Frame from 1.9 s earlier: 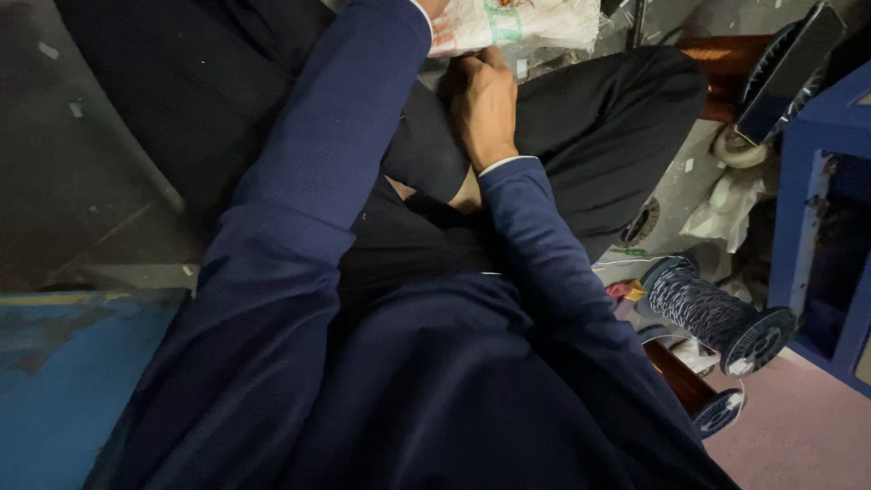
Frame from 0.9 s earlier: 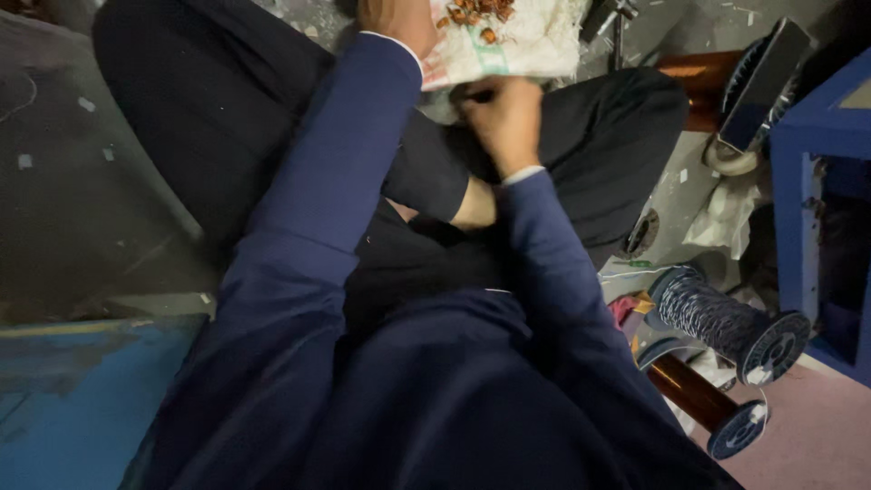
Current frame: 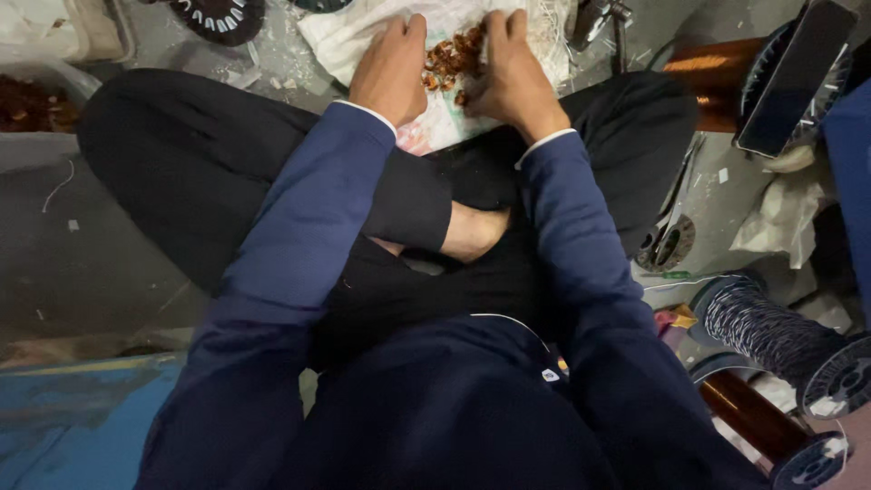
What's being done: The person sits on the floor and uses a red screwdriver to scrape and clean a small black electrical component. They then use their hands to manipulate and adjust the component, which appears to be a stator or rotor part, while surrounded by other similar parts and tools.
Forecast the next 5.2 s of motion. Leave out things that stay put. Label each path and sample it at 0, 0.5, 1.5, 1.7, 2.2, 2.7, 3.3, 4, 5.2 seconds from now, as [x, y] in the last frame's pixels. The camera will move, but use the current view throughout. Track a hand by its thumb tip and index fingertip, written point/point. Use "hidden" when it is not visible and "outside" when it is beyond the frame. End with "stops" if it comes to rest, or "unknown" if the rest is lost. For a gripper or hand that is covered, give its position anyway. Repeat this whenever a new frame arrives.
clear plastic bag: [41, 98] [41, 98] [41, 98] [41, 98] outside outside outside [10, 215] [10, 215]
bunch of copper wire scraps: [453, 63] [450, 65] [429, 64] [455, 60] outside hidden hidden hidden hidden
left hand: [409, 79]/[416, 29] [426, 84]/[427, 37] [374, 41]/outside [47, 35]/outside [0, 124]/outside outside outside [87, 175]/outside [411, 97]/[429, 53]
right hand: [473, 110]/[489, 21] [448, 112]/[458, 23] [430, 68]/[425, 59] [444, 62]/[446, 50] [329, 20]/[328, 3] outside outside [417, 96]/[400, 39] [477, 89]/[470, 55]

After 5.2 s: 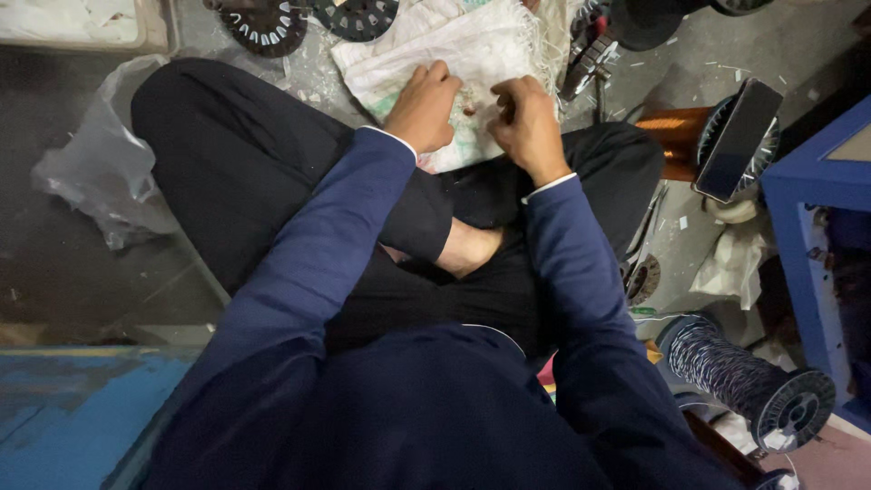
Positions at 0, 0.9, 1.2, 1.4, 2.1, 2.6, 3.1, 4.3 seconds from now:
clear plastic bag: [102, 163] [102, 163] [102, 163] [102, 163] [102, 163] [102, 163] outside outside
left hand: [438, 124]/[457, 90] [433, 108]/[449, 71] [435, 109]/[449, 71] [438, 109]/[447, 71] [430, 103]/[447, 66] [113, 158]/[10, 165] outside outside
right hand: [496, 122]/[494, 93] [483, 147]/[463, 122] [480, 138]/[464, 91] [470, 142]/[460, 99] [493, 125]/[501, 120] [295, 121]/[298, 107] [49, 162]/[39, 142] [87, 138]/[85, 121]

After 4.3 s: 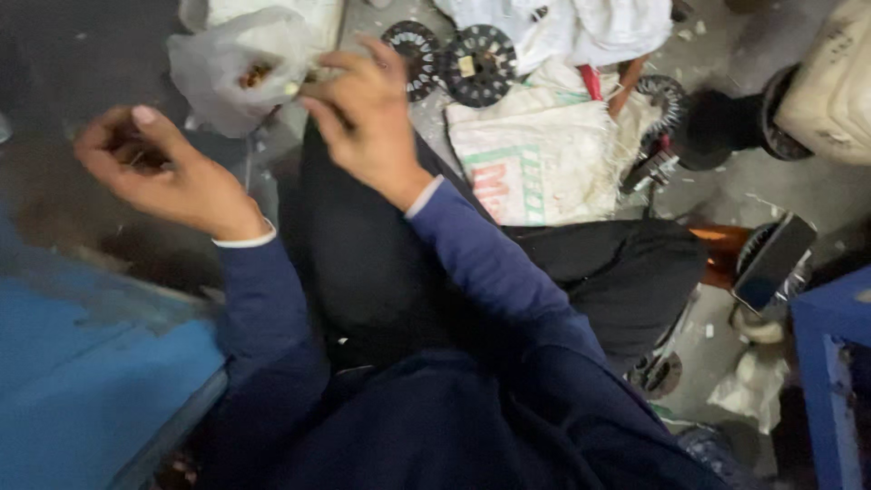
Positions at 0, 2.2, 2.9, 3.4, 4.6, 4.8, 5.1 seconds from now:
small black stator: [478, 65] [566, 164] [577, 157] [576, 157] [599, 166] [606, 162] [583, 150]
red-handled screwdriver: [591, 82] hidden [691, 155] [741, 158] [737, 154] [748, 154] [708, 186]
clear plastic bag: [242, 71] [298, 90] stops
bunch of copper wire scraps: [255, 75] [298, 80] stops
left hand: [142, 104]/[132, 110] [576, 142]/[591, 125] [582, 152]/[591, 139] [585, 137]/[583, 125] [612, 151]/[612, 147] [611, 147]/[611, 143] [594, 122]/[593, 119]
right hand: [304, 106]/[314, 93] [789, 157]/[818, 165] [716, 155]/[749, 168] [708, 158]/[774, 152] [700, 143]/[717, 137] [689, 154]/[706, 152] [645, 172]/[660, 164]

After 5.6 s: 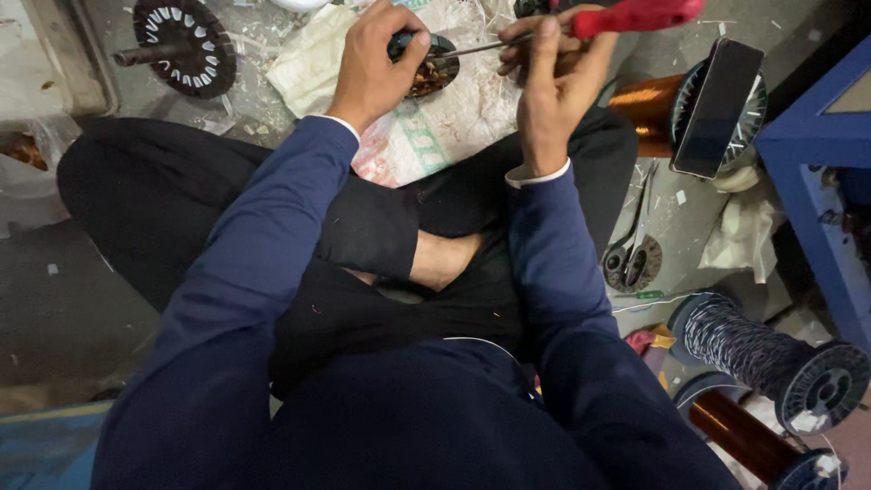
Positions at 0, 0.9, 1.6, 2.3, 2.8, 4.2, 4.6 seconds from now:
red-handled screwdriver: [585, 24] [584, 43] [571, 57] [583, 16] [480, 84] [577, 9] [547, 57]
left hand: [424, 35]/[416, 34] [428, 32]/[418, 25] [427, 31]/[433, 31] [429, 35]/[431, 35] [428, 32]/[431, 28] [434, 26]/[424, 28] [426, 23]/[415, 20]
right hand: [550, 23]/[561, 17] [548, 40]/[561, 28] [531, 46]/[546, 36] [543, 16]/[553, 9] [447, 74]/[448, 91] [533, 5]/[546, 2] [501, 49]/[504, 52]

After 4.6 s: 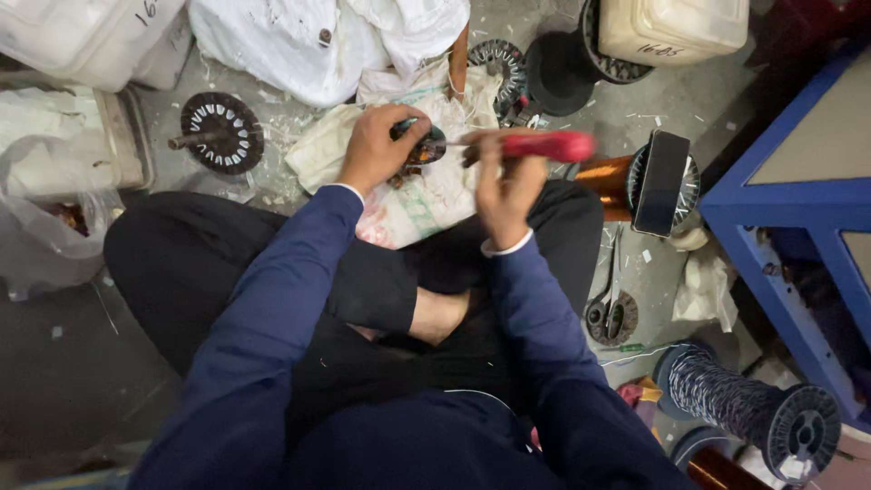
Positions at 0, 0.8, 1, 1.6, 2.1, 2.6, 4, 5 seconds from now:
small black stator: [423, 142] [441, 155] [428, 138] [425, 144] [433, 152] [440, 153] [425, 143] [428, 141]
red-handled screwdriver: [520, 144] [514, 114] [435, 195] [538, 154] [505, 128] [552, 156] [530, 157] [475, 167]
left hand: [425, 122]/[416, 120] [441, 144]/[426, 142] [427, 115]/[414, 116] [424, 123]/[413, 127] [429, 131]/[422, 131] [431, 130]/[425, 140] [419, 117]/[424, 108] [434, 128]/[428, 125]
right hand: [484, 139]/[487, 141] [478, 130]/[491, 128] [438, 190]/[432, 175] [501, 142]/[505, 141] [474, 141]/[482, 133] [521, 141]/[526, 141] [497, 145]/[509, 142] [455, 160]/[460, 154]

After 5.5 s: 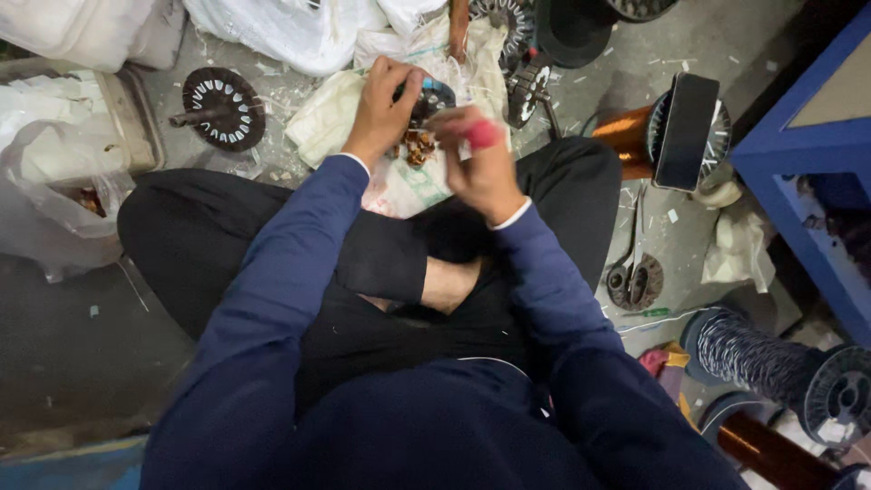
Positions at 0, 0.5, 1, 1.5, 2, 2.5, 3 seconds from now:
small black stator: [431, 101] [440, 106] [436, 117] [441, 105] [439, 113] [442, 118] [437, 109]
red-handled screwdriver: [474, 132] [530, 99] [530, 84] [425, 154] [537, 100] [520, 87] [536, 104]
left hand: [420, 74]/[423, 73] [425, 78]/[419, 85] [433, 94]/[423, 98] [430, 84]/[424, 85] [430, 90]/[423, 93] [437, 108]/[436, 105] [421, 84]/[427, 87]
right hand: [444, 130]/[438, 125] [494, 92]/[501, 88] [494, 87]/[502, 80] [445, 151]/[433, 134] [501, 92]/[508, 88] [483, 101]/[485, 98] [496, 96]/[509, 91]

